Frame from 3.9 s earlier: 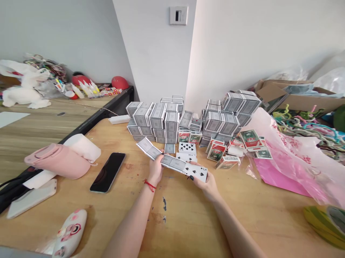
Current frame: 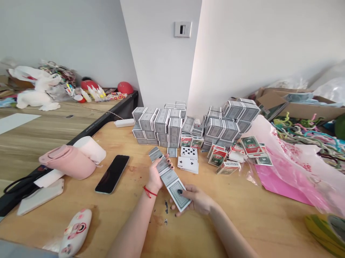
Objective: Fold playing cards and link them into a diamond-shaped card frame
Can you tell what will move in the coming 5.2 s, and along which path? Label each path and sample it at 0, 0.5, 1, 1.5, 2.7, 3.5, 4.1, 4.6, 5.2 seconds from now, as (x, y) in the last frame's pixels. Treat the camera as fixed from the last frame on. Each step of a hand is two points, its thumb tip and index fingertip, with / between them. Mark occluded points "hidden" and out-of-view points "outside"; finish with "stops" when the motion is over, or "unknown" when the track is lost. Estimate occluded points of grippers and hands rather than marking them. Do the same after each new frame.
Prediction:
linked strip of folded playing cards: (170, 178) (170, 178) (170, 179) (171, 177) (172, 174) (173, 173) (174, 172) (175, 172) (170, 164)
left hand: (163, 158)/(168, 156) (165, 158)/(169, 159) (166, 158)/(167, 160) (169, 159)/(171, 160) (172, 161)/(172, 162) unknown
right hand: (180, 193)/(175, 193) (177, 193)/(177, 196) (177, 192)/(179, 199) (178, 190)/(179, 197) (180, 192)/(181, 197) (180, 191)/(181, 191) (181, 191)/(182, 191) (181, 189)/(181, 188) (194, 181)/(190, 175)

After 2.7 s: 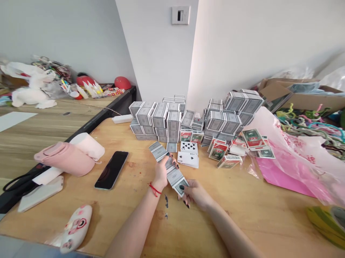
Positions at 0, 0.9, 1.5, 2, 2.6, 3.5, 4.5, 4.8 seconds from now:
linked strip of folded playing cards: (171, 169) (173, 168) (173, 167) (174, 167) (169, 159) (167, 162) (172, 166) (168, 165)
right hand: (179, 187)/(181, 192) (180, 186)/(181, 186) (181, 186)/(182, 186) (180, 184)/(180, 183) (194, 176)/(190, 170) (197, 169)/(198, 180) (198, 168)/(199, 179) (198, 168)/(196, 177)

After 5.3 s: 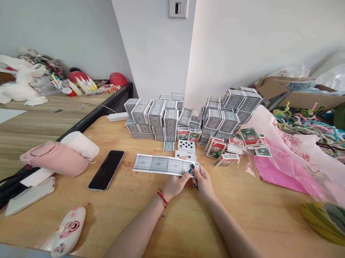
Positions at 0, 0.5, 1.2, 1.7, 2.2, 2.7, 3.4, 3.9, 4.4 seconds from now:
linked strip of folded playing cards: (165, 166) (166, 172) (164, 166) (162, 166) (160, 166) (161, 166) (167, 159) (171, 148) (175, 145)
left hand: (190, 170)/(191, 164) (187, 169)/(188, 164) (187, 166)/(187, 162) (186, 167)/(185, 162) (187, 167)/(187, 164) (195, 175)/(194, 171) (192, 183)/(201, 175) (194, 175)/(194, 187) (190, 173)/(188, 184)
right hand: (192, 167)/(192, 172) (191, 169)/(191, 175) (192, 167)/(189, 180) (197, 165)/(192, 185) (194, 168)/(193, 188) (190, 171)/(192, 190) (191, 173)/(191, 179) stops

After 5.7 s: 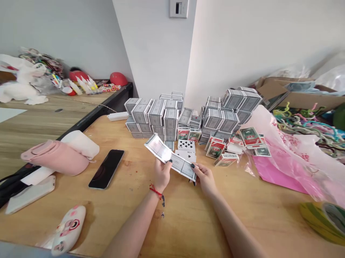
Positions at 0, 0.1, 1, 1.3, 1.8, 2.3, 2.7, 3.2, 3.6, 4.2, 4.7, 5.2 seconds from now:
linked strip of folded playing cards: (171, 158) (171, 160) (173, 178) (173, 186) (178, 189) (178, 189) (180, 192) (181, 193) (178, 195) (173, 198) (176, 198) (173, 195)
folded playing card: (170, 145) (170, 145) (170, 145) (170, 145) (170, 145) (170, 145) (169, 148) (167, 152) (166, 149) (181, 162) (187, 164) (195, 164)
left hand: (171, 161)/(170, 154) (169, 162)/(170, 153) (165, 154)/(167, 147) (164, 154)/(169, 157) (165, 154)/(170, 157) (166, 154)/(167, 146) (171, 156)/(170, 148) (171, 155)/(170, 149) (159, 148)/(161, 150) (173, 154)/(176, 155) (171, 175)/(177, 160) (168, 158)/(173, 155)
right hand: (193, 166)/(188, 166) (194, 165)/(189, 162) (197, 164)/(193, 162) (193, 166)/(191, 167) (202, 163)/(195, 165) (203, 160)/(200, 164) (202, 160)/(200, 164) (202, 161)/(198, 164) (199, 163)/(194, 163) (190, 170)/(185, 167) (195, 165)/(191, 165) (196, 163)/(196, 160)

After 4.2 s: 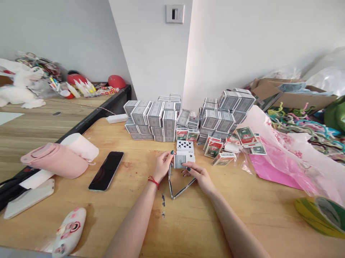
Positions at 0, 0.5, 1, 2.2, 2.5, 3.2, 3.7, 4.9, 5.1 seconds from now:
linked strip of folded playing cards: (173, 197) (175, 197) (172, 194) (164, 194) (165, 194) (165, 194) (165, 195) stops
folded playing card: (180, 161) (186, 164) (194, 163) (190, 160) (190, 160) (189, 161) (188, 162) stops
left hand: (172, 154)/(175, 155) (171, 175)/(176, 160) (167, 158)/(172, 155) (174, 155)/(183, 160) (174, 154)/(183, 160) (178, 158)/(184, 163) (177, 156)/(187, 163) (181, 161)/(188, 159) (182, 163)/(189, 161)
right hand: (189, 169)/(184, 166) (193, 164)/(190, 165) (195, 163)/(195, 160) (192, 164)/(192, 159) (192, 164)/(192, 160) (191, 166)/(190, 162) (190, 166)/(187, 163) (190, 167)/(185, 164) (191, 168)/(187, 166)

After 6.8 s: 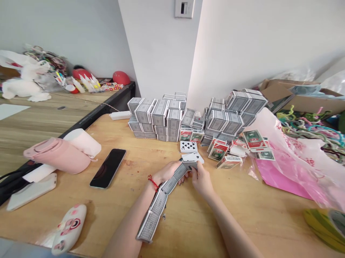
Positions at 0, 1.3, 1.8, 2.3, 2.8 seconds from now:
linked strip of folded playing cards: (161, 197) (161, 192) (161, 192) (160, 184) (169, 178)
folded playing card: (190, 165) (194, 165) (192, 164) (173, 146) (157, 144)
left hand: (184, 160)/(187, 176) (185, 165)/(188, 174) (185, 165)/(192, 171) (166, 151)/(171, 150) (154, 150)/(154, 148)
right hand: (193, 169)/(192, 170) (194, 169)/(193, 164) (192, 170)/(191, 164) (195, 171)/(195, 160) (195, 165)/(197, 159)

